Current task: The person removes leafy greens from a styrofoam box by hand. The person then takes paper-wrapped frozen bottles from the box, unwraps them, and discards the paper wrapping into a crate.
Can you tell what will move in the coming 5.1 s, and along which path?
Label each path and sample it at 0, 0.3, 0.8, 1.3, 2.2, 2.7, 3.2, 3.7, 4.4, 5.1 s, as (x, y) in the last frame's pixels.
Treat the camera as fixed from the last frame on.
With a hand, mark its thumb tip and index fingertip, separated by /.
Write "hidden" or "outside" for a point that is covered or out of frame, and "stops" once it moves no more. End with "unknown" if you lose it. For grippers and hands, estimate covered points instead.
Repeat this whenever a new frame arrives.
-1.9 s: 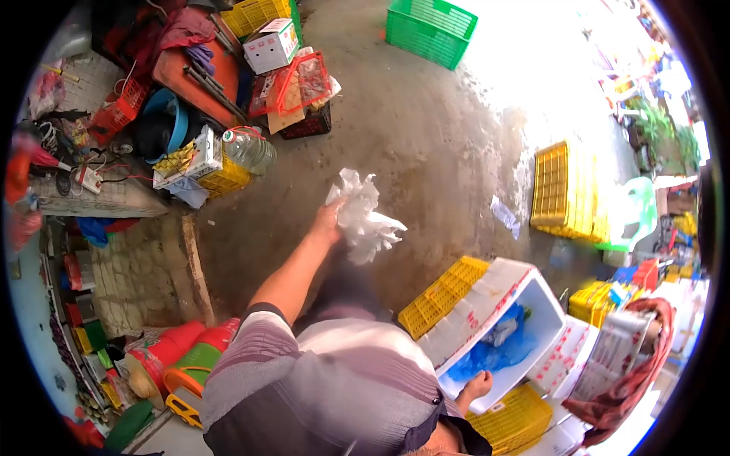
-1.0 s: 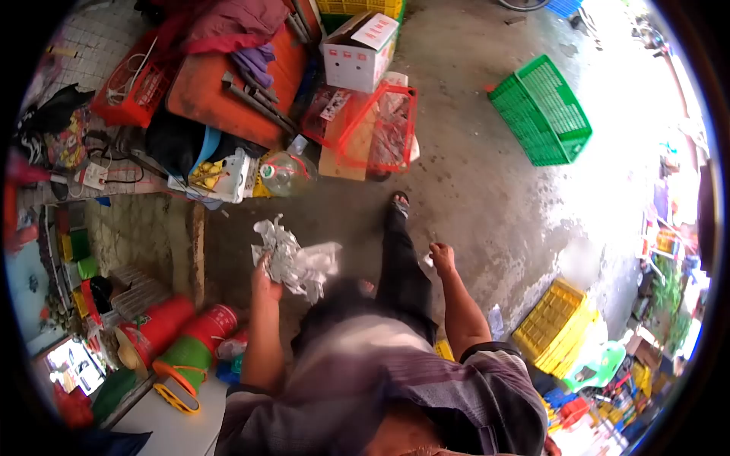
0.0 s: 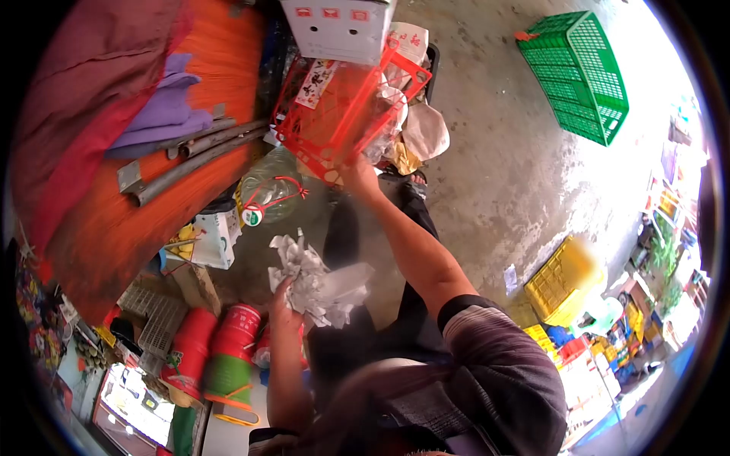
crumpled white paper: (318, 282) (372, 232) (403, 160) (399, 162) (398, 167) (398, 167) hidden hidden hidden hidden
blue plastic bag: (454, 390) (454, 390) (454, 390) (454, 390) (454, 390) (454, 390) (454, 390) (454, 390) (472, 408) (468, 402)
white paper wrapping: (461, 376) (461, 376) (461, 376) (461, 376) (461, 376) (461, 376) (461, 376) (461, 376) (463, 374) (445, 397)
frozen plastic bottle: hidden hidden hidden hidden hidden hidden hidden hidden (464, 371) (444, 396)
frozen plastic bottle: hidden hidden hidden hidden hidden hidden (456, 414) (449, 385) (444, 380) hidden
left hand: (287, 279)/(293, 267) (363, 218)/(355, 206) (395, 143)/(386, 129) (407, 143)/(384, 124) (377, 228)/(370, 223) (456, 312)/(451, 303) (487, 402)/(487, 396) (459, 382)/(457, 379) (491, 394)/(491, 393) (497, 387)/(500, 384)
right hand: (336, 162)/(343, 151) (325, 164)/(337, 158) (426, 194)/(429, 185) (434, 210)/(434, 204) (449, 343)/(447, 339) (420, 382)/(417, 378) (449, 413)/(448, 409) (456, 403)/(454, 400) (472, 368)/(458, 371) (448, 399)/(446, 393)

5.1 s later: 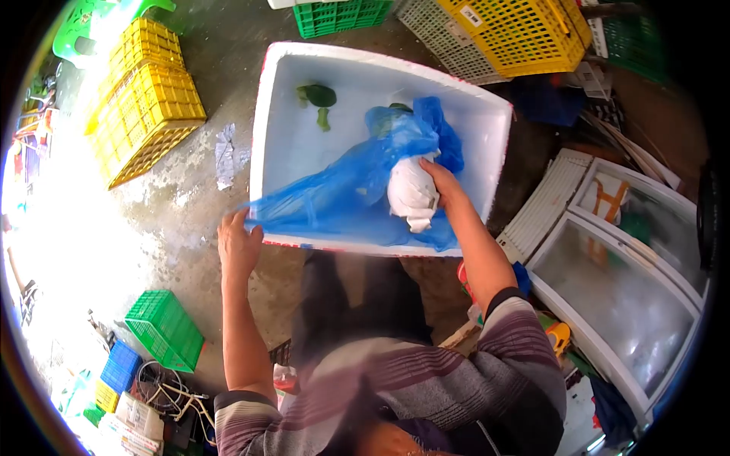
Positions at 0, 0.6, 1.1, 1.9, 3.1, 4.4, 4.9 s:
blue plastic bag: (365, 173) (408, 162) (413, 164) (378, 157) (369, 151) stops
white paper wrapping: (412, 192) (414, 228) (440, 246) (490, 254) (412, 239) (379, 247) (382, 259)
frozen plastic bottle: (412, 189) (420, 226) (447, 244) (505, 267) (412, 253) (380, 257) (377, 262)
left hand: (256, 225)/(247, 213) (366, 130)/(361, 133) (422, 176)/(412, 159) (321, 175)/(287, 162) (387, 210)/(391, 200) (358, 232)/(377, 226) (358, 221)/(376, 209)
right hand: (418, 160)/(409, 161) (426, 214)/(414, 202) (460, 237)/(440, 224) (522, 283)/(488, 246) (412, 252)/(427, 209) (416, 176)/(428, 161) (413, 237)/(418, 215)

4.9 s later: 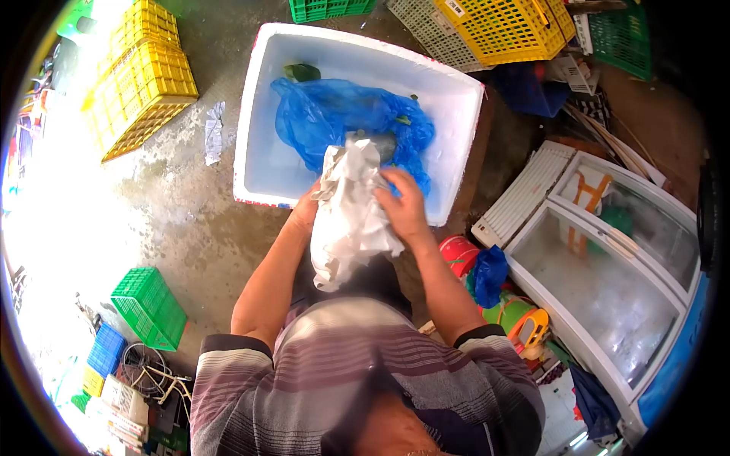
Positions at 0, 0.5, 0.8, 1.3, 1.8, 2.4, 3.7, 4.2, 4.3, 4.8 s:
white paper wrapping: (350, 213) (336, 225) (324, 216) (330, 216) (357, 200) (353, 196) (341, 249) (278, 323) (263, 337) (256, 383)
frozen plastic bottle: (344, 213) (342, 215) (342, 198) (357, 179) (387, 169) (369, 162) (302, 135) (302, 135) (302, 135) hidden
left hand: (329, 178)/(347, 170) (306, 171)/(342, 161) (312, 182)/(327, 165) (317, 192)/(328, 181) (338, 195)/(344, 188) (345, 175)/(348, 173) (342, 252)/(343, 234) (268, 351)/(256, 321) (269, 363)/(254, 336) (265, 392)/(257, 383)
right hand: (378, 191)/(383, 172) (330, 190)/(336, 175) (360, 152)/(372, 134) (366, 155)/(362, 153) (395, 138)/(392, 142) (360, 170)/(360, 168) (342, 245)/(338, 225) (273, 316)/(260, 304) (262, 336)/(248, 322) (246, 359)/(245, 347)

